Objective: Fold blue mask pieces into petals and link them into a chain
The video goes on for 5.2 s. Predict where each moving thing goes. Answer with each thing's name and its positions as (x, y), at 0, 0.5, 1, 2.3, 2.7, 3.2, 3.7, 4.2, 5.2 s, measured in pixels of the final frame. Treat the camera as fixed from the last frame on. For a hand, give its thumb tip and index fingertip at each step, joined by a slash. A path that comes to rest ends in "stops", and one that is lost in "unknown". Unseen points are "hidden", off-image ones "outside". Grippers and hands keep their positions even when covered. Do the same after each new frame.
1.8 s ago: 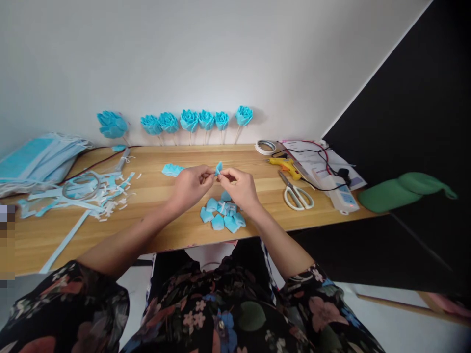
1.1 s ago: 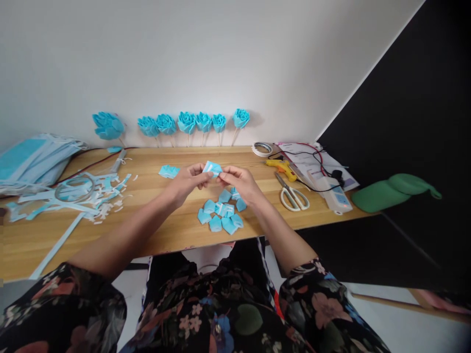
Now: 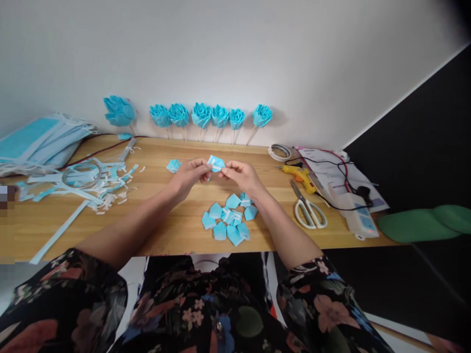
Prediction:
folded blue petal: (216, 163) (217, 163) (220, 166) (215, 165) (216, 176) (212, 175) stops
left hand: (214, 166)/(209, 171) (215, 172)/(216, 171) (213, 171)/(215, 175) (203, 168)/(207, 166) (214, 174)/(209, 177) (207, 168)/(204, 169) (210, 174)/(211, 175) stops

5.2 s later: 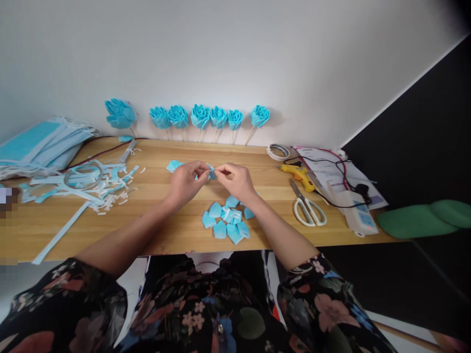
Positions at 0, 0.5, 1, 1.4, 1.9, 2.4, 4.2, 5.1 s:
folded blue petal: (212, 172) (222, 161) (214, 174) (217, 175) (217, 161) (224, 156) (212, 186) (217, 171)
chain of blue petals: (175, 167) (175, 167) (175, 167) (175, 167) (175, 167) (193, 176) (191, 186) (199, 179)
left hand: (207, 173)/(208, 175) (132, 162)/(130, 166) (177, 168)/(178, 158) (214, 171)/(210, 174) (209, 161)/(206, 167) (203, 171)/(205, 172) (207, 173)/(211, 166) (213, 169)/(222, 156)
right hand: (216, 172)/(213, 176) (227, 160)/(226, 162) (219, 170)/(216, 162) (222, 165)/(218, 158) (222, 162)/(223, 168) (229, 158)/(230, 162) (218, 185)/(220, 187) (212, 178)/(209, 161)

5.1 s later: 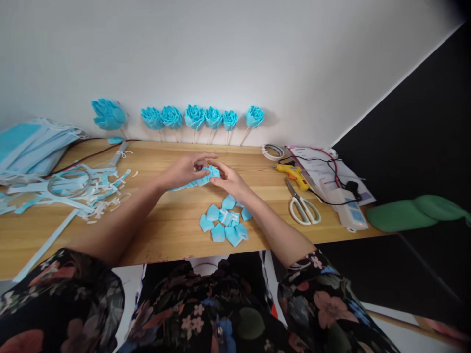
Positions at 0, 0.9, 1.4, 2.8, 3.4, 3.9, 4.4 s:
folded blue petal: (213, 173) (219, 175) (218, 168) (211, 184) (198, 185) stops
chain of blue petals: (195, 181) (204, 176) (204, 168) (193, 171) (175, 182) stops
folded blue petal: (228, 202) (228, 202) (228, 202) (228, 202) (228, 202) (228, 202) (244, 198)
left hand: (210, 171)/(218, 157) (211, 162)/(214, 147) (210, 169)/(216, 180) (178, 154)/(176, 154) (150, 172)/(148, 172) (193, 186)/(197, 181) (227, 222)/(232, 217)
right hand: (208, 180)/(205, 162) (219, 170)/(215, 158) (224, 165)/(222, 155) (212, 176)/(205, 166) (219, 170)/(208, 164) (254, 205)/(247, 200) (249, 191)/(243, 190)

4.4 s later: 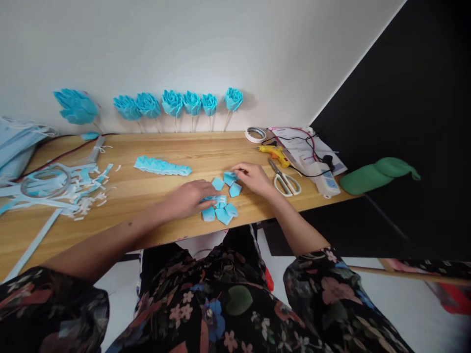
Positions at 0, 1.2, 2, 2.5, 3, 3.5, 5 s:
folded blue petal: (230, 177) (194, 148) (191, 145) (192, 140) (195, 148) (195, 150) (191, 142)
left hand: (216, 202)/(221, 197) (195, 150)/(194, 163) (194, 151)/(189, 161) (196, 156)/(196, 160) (195, 158)/(196, 160) (192, 158)/(194, 163) (197, 153)/(194, 158)
right hand: (235, 172)/(229, 173) (203, 153)/(194, 141) (200, 156)/(202, 164) (201, 155)/(202, 160) (199, 159)/(202, 164) (199, 160)/(202, 165) (200, 153)/(202, 159)

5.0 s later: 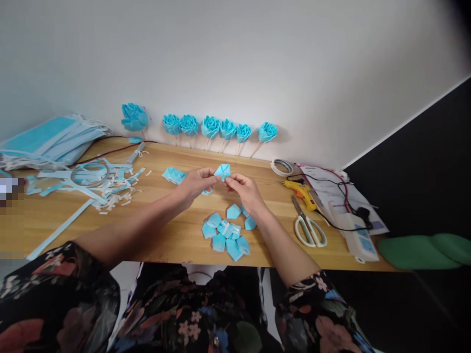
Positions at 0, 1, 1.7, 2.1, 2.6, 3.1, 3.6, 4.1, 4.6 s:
chain of blue petals: (176, 176) (196, 185) (182, 177) (182, 177) (185, 179) stops
folded blue petal: (222, 172) (230, 179) (214, 198) (211, 196) (210, 195) (210, 195) (208, 198) (211, 192) (211, 192)
left hand: (223, 178)/(218, 181) (206, 184)/(206, 186) (198, 195)/(200, 196) (197, 195)/(199, 196) (198, 192)/(198, 195) (198, 195)/(200, 200) (198, 196)/(199, 200) (198, 197)/(200, 201) (199, 197)/(203, 197)
right hand: (225, 179)/(225, 183) (235, 173)/(237, 176) (216, 192)/(218, 194) (214, 190)/(215, 192) (216, 191)/(215, 193) (216, 191)/(215, 193) (220, 191)/(205, 196) (226, 188)/(209, 190) (241, 178)/(229, 170)

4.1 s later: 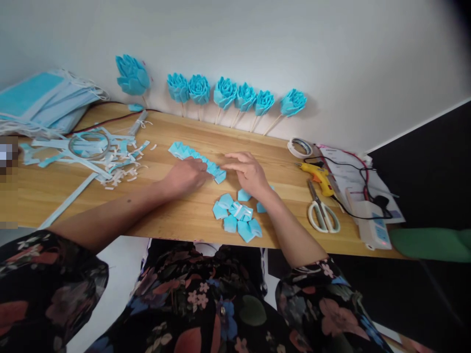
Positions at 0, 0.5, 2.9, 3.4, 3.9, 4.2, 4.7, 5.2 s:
folded blue petal: hidden hidden (244, 198) (242, 199) (253, 161) (250, 154) (245, 156) (244, 162)
left hand: (208, 176)/(210, 180) (209, 177)/(213, 176) (210, 180)/(206, 185) (208, 178)/(206, 181) (254, 167)/(248, 166) (250, 156)/(240, 160) (246, 162)/(234, 169) (243, 165)/(233, 170)
right hand: (238, 168)/(220, 169) (257, 157)/(243, 148) (256, 198)/(249, 188) (241, 204)/(233, 198) (250, 159)/(249, 160) (270, 145)/(255, 164) (247, 163)/(253, 172) (249, 165)/(248, 173)

